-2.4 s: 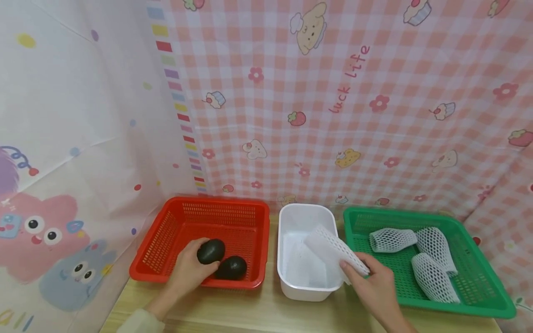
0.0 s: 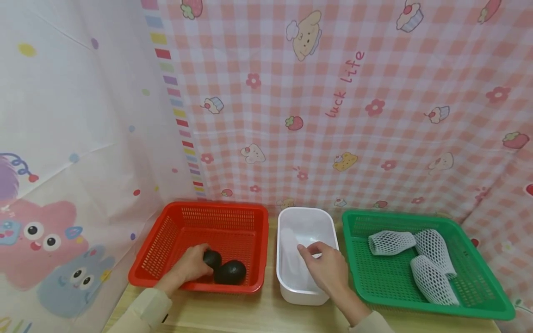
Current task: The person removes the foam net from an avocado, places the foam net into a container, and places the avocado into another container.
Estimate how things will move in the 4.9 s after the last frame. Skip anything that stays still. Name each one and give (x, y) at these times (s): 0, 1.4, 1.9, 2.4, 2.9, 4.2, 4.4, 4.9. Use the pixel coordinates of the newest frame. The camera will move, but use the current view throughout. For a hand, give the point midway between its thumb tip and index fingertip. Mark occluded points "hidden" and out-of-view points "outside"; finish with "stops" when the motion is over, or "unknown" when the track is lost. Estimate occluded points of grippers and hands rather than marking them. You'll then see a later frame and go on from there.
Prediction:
dark green avocado: (430, 277) (430, 277) (430, 277) (426, 273) hidden (423, 257) (421, 258) (409, 263)
white foam net: (433, 280) (433, 280) (433, 280) (427, 277) hidden (423, 255) (420, 255) (407, 259)
left hand: (213, 257) (211, 258) (209, 256) (208, 255) (206, 250) (205, 237) (207, 237) (212, 242)
right hand: (300, 246) (394, 245) (409, 260) (418, 275) unknown

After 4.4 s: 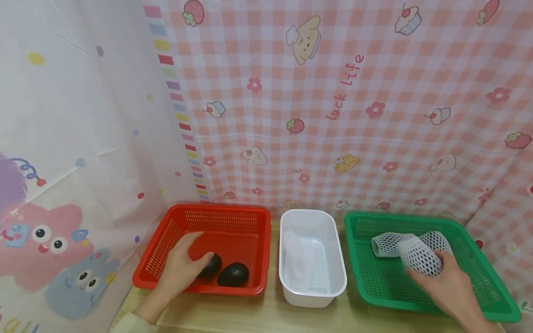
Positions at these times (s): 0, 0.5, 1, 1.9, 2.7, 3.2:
dark green avocado: (423, 259) (412, 265) (399, 269) (370, 294) (343, 318) (328, 323)
white foam net: (420, 256) (407, 261) (395, 266) (365, 291) (338, 316) (323, 321)
left hand: (210, 239) (215, 245) (223, 249) (241, 266) (261, 289) (271, 307)
right hand: (414, 254) (400, 258) (386, 262) (358, 286) (337, 306) (323, 314)

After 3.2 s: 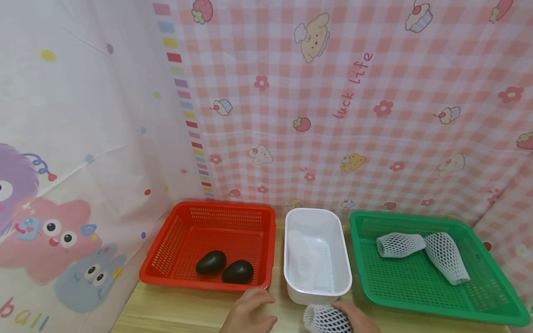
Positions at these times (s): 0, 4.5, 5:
dark green avocado: (332, 322) (293, 324) (280, 316)
left hand: (275, 304) (294, 316) (284, 309)

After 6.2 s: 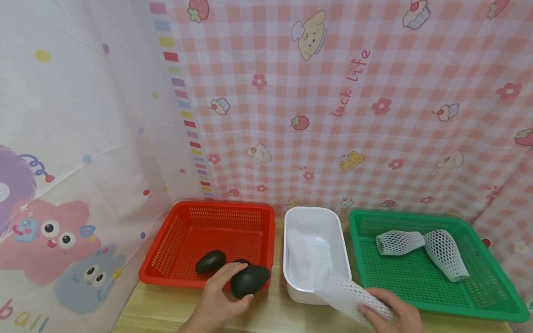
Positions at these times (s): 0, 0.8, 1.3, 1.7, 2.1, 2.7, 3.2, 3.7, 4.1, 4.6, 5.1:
dark green avocado: (250, 280) (226, 260) (213, 247) (203, 244) (194, 241) (193, 243) (193, 245) (191, 246) (190, 248) (191, 252) (191, 254)
white foam net: (350, 298) (352, 269) (344, 254) (338, 246) (332, 242) (330, 235) (325, 264) stops
left hand: (251, 277) (231, 256) (217, 243) (207, 240) (200, 236) (197, 238) (198, 240) (195, 241) (195, 244) (196, 248) (196, 249)
right hand: (355, 292) (355, 266) (349, 253) (343, 246) (338, 241) (333, 235) (335, 235) (366, 230) (388, 228) (411, 231) (426, 236)

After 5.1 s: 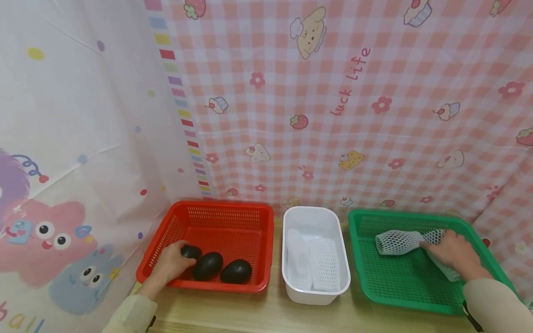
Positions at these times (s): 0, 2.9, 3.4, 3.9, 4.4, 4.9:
dark green avocado: (438, 242) (438, 229) (435, 228) (421, 238) (392, 257) (364, 278)
white foam net: (441, 253) (445, 242) (440, 241) (425, 247) (395, 263) (367, 282)
left hand: (194, 249) (186, 238) (190, 233) (202, 238) (216, 247) (235, 260)
right hand: (426, 235) (432, 222) (428, 221) (412, 232) (385, 251) (356, 271)

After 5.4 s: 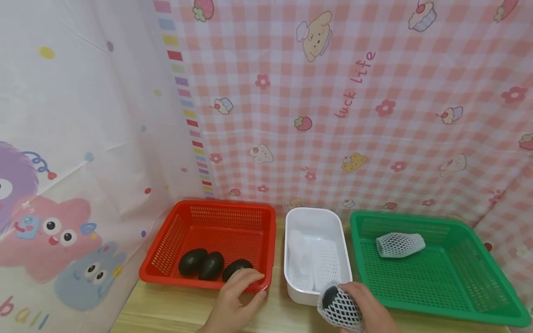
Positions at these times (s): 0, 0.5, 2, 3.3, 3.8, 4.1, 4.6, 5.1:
dark green avocado: (340, 306) (319, 323) (305, 329) (303, 329) (296, 324) (287, 316) (263, 288) (241, 261)
white foam net: (343, 309) (325, 323) (313, 327) hidden hidden hidden (333, 322) (340, 312)
left hand: (265, 280) (284, 302) (299, 323) (306, 327) (297, 318) (290, 311) (267, 284) (248, 256)
right hand: (330, 299) (314, 316) (315, 325) unknown

